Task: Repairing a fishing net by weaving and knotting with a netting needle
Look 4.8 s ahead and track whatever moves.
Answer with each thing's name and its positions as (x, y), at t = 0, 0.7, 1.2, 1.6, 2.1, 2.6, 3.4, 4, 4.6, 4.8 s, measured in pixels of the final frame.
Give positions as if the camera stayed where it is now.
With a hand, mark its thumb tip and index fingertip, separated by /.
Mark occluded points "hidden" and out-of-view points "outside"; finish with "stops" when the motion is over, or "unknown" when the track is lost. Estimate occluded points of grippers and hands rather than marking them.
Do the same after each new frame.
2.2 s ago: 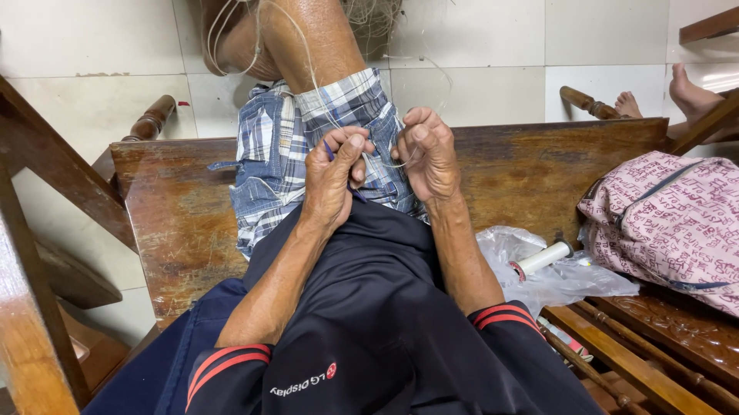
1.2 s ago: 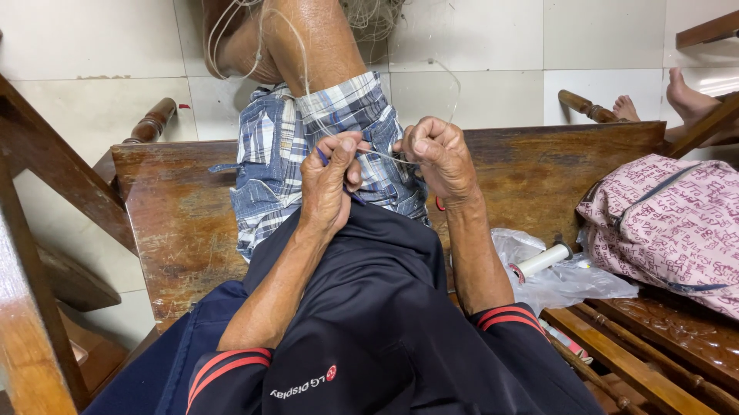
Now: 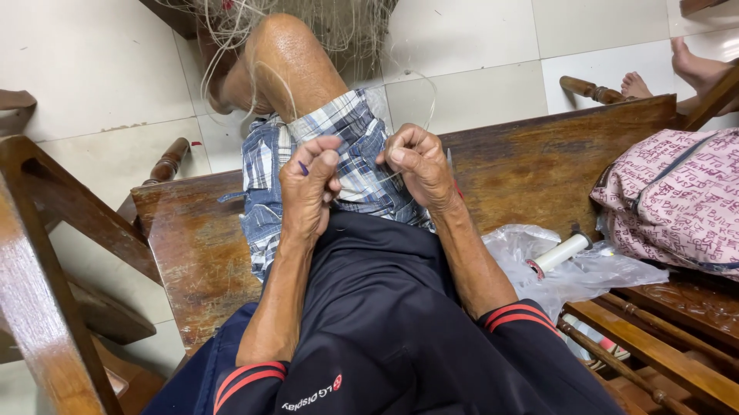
blue netting needle: (305, 169) (303, 172) (294, 171) (293, 171) (286, 174) (285, 172) (277, 170) (238, 142) (260, 165) (284, 169)
translucent fishing net with edge cord: (335, 29) (323, 24) (325, 26) (324, 26) (324, 24) (324, 20) (317, 20) outside outside outside
left hand: (334, 150)/(334, 144) (328, 150)/(331, 153) (316, 148)/(321, 154) (313, 149)/(318, 155) (303, 148)/(309, 155) (299, 147)/(307, 151) (289, 146)/(296, 150) (259, 121)/(263, 126) (274, 137)/(289, 137) (304, 146)/(317, 143)
right hand: (392, 152)/(395, 156) (392, 117)/(387, 118) (409, 121)/(406, 122) (409, 120)/(407, 123) (414, 117)/(414, 119) (411, 119)/(411, 121) (434, 118)/(432, 103) (457, 101)/(456, 89) (434, 85)/(429, 78) (442, 95)/(431, 85)

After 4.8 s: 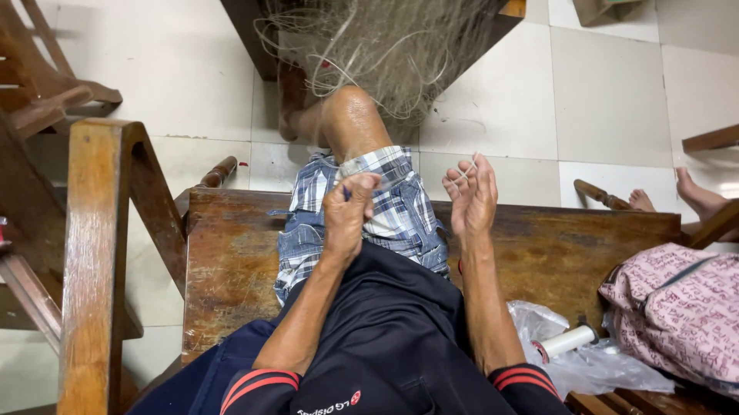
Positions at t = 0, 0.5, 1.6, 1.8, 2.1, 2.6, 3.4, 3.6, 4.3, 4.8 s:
blue netting needle: (345, 193) (409, 209) (340, 159) (381, 179) (413, 206) (429, 207) (302, 176) (283, 167) (269, 154) (263, 155)
translucent fishing net with edge cord: (375, 52) (372, 51) (391, 41) (389, 42) (388, 38) (390, 35) (387, 42) (382, 43) (374, 37) (368, 42)
left hand: (369, 177)/(377, 178) (439, 201)/(442, 196) (361, 136)/(365, 142) (406, 166)/(406, 174) (444, 200)/(442, 206) (446, 198)/(467, 180) (277, 137)/(296, 135) (256, 128)/(275, 126) (241, 113)/(261, 110) (235, 110)/(255, 107)
right hand: (486, 162)/(476, 153) (456, 199)/(440, 187) (524, 204)/(507, 201) (533, 212)/(515, 208) (568, 225)/(548, 217) (569, 223)/(551, 215) (532, 199)/(517, 194) (521, 196)/(508, 193) (519, 189)/(510, 189) (501, 186)/(494, 181)

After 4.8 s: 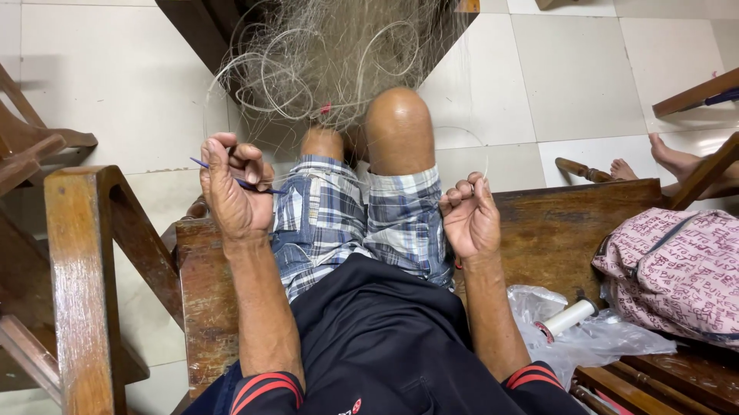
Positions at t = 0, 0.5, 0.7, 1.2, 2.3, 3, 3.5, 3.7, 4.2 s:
blue netting needle: (241, 182) (262, 185) (285, 198) (291, 196) (280, 208) (327, 210) (332, 216) (315, 193) (301, 225)
translucent fishing net with edge cord: (329, 60) (331, 65) (331, 66) (334, 72) (328, 74) (328, 77) (329, 82) stops
left hand: (208, 142)/(227, 136) (244, 149)/(262, 147) (271, 158)/(287, 159) (282, 159)/(297, 161) (271, 174)/(289, 173) (323, 172)/(338, 172) (329, 173)/(340, 174) (327, 176)/(341, 177) (276, 189)/(302, 190)
right hand: (481, 180)/(472, 176) (493, 175)/(484, 169) (506, 169)/(502, 164) (485, 168)/(484, 163) (461, 162)/(461, 159) (453, 163)/(451, 159) (471, 152)/(455, 140) (479, 150)/(462, 130) (501, 152)/(498, 120)

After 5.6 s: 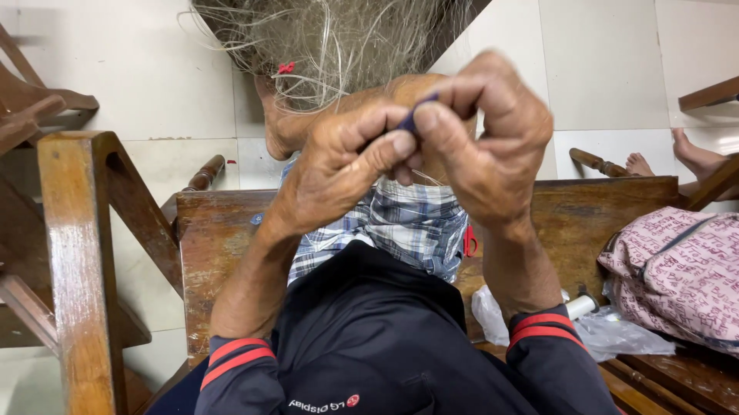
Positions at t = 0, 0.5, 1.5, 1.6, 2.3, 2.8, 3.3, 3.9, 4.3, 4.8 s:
blue netting needle: (412, 118) (341, 70) (400, 57) (402, 58) (408, 63) (404, 65) (407, 74) (411, 83) stops
translucent fishing net with edge cord: (335, 48) (395, 24) (304, 36) (302, 36) (282, 36) (269, 36) (278, 31) (303, 16) (300, 15) (313, 12)
left hand: (410, 142)/(427, 139) (340, 42)/(371, 36) (366, 57)/(372, 57) (379, 62)/(376, 61) (393, 54)/(386, 52) (389, 48)/(385, 51) (392, 57)/(385, 63) (402, 78)/(389, 80) (386, 74)/(389, 80) (391, 71)/(401, 73)
right hand: (426, 105)/(432, 114) (384, 173)/(373, 134) (391, 148)/(396, 159) (393, 147)/(397, 156) (411, 156)/(413, 151) (419, 145)/(424, 135) (429, 122)/(436, 100) (434, 128)/(439, 100) (429, 125)/(434, 97) (428, 125)/(435, 96)

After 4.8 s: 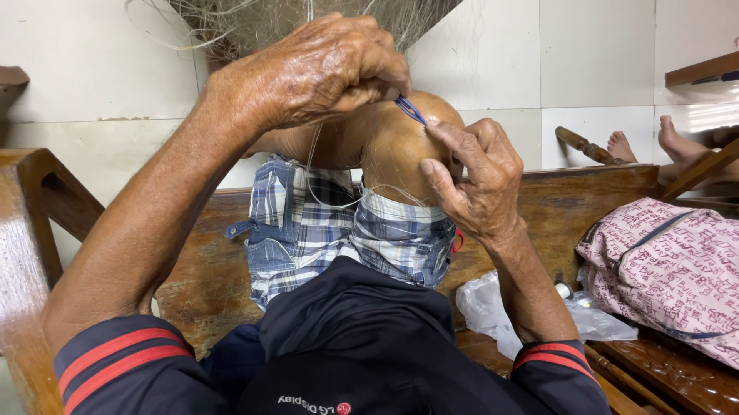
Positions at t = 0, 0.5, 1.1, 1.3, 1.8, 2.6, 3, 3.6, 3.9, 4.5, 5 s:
blue netting needle: (408, 107) (431, 117) (437, 132) (426, 134) (449, 114) (461, 112) (464, 112) (451, 110) (450, 115) (454, 166) (435, 195)
translucent fishing net with edge cord: (289, 21) (306, 42) (331, 52) (323, 56) (333, 44) (323, 54) (322, 62) (324, 65) (325, 65) (324, 62) (327, 69)
left hand: (385, 95)/(397, 97) (410, 104)/(405, 101) (415, 124)/(418, 116) (421, 143)/(419, 123) (384, 101)/(381, 108) (348, 119)/(357, 120) (346, 122)/(357, 130) (327, 167)/(334, 176) (345, 191)/(359, 193) (354, 175)/(369, 181) (375, 162)/(387, 168)
right hand: (426, 156)/(435, 126) (426, 165)/(434, 130) (445, 138)/(452, 123) (452, 135)/(456, 133) (503, 132)/(505, 125) (510, 134)/(513, 131) (513, 136)/(514, 136) (491, 140)/(495, 132) (486, 153)/(490, 145) (480, 207)/(485, 200) (469, 224)/(478, 219)

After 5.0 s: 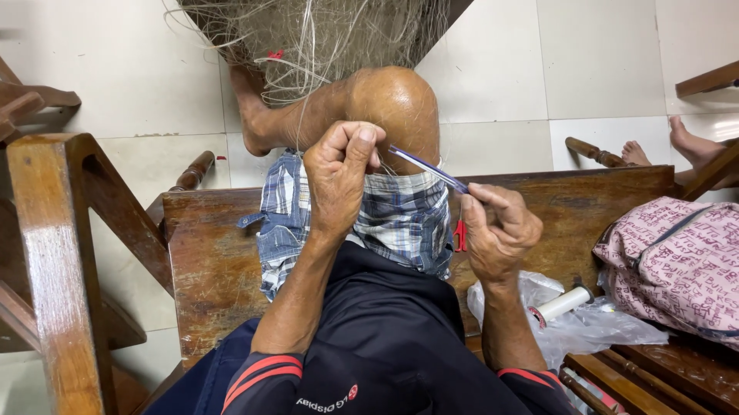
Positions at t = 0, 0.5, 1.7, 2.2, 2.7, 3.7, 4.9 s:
blue netting needle: (431, 169) (417, 187) (390, 210) (420, 193) (447, 180) (433, 166) (419, 123)
translucent fishing net with edge cord: (323, 40) (317, 43) (322, 39) (321, 33) (315, 28) (312, 21) (310, 23)
left hand: (368, 126)/(381, 134) (378, 133)/(386, 136) (413, 138)/(420, 135) (416, 150)/(419, 149) (416, 148)/(415, 150) (416, 147)/(416, 147) (405, 127)/(410, 130)
right hand: (465, 196)/(473, 190) (456, 194)/(460, 191) (427, 198)/(421, 200) (436, 161)/(448, 131) (432, 148)/(423, 119) (433, 133)/(427, 107) (459, 142)/(464, 136)

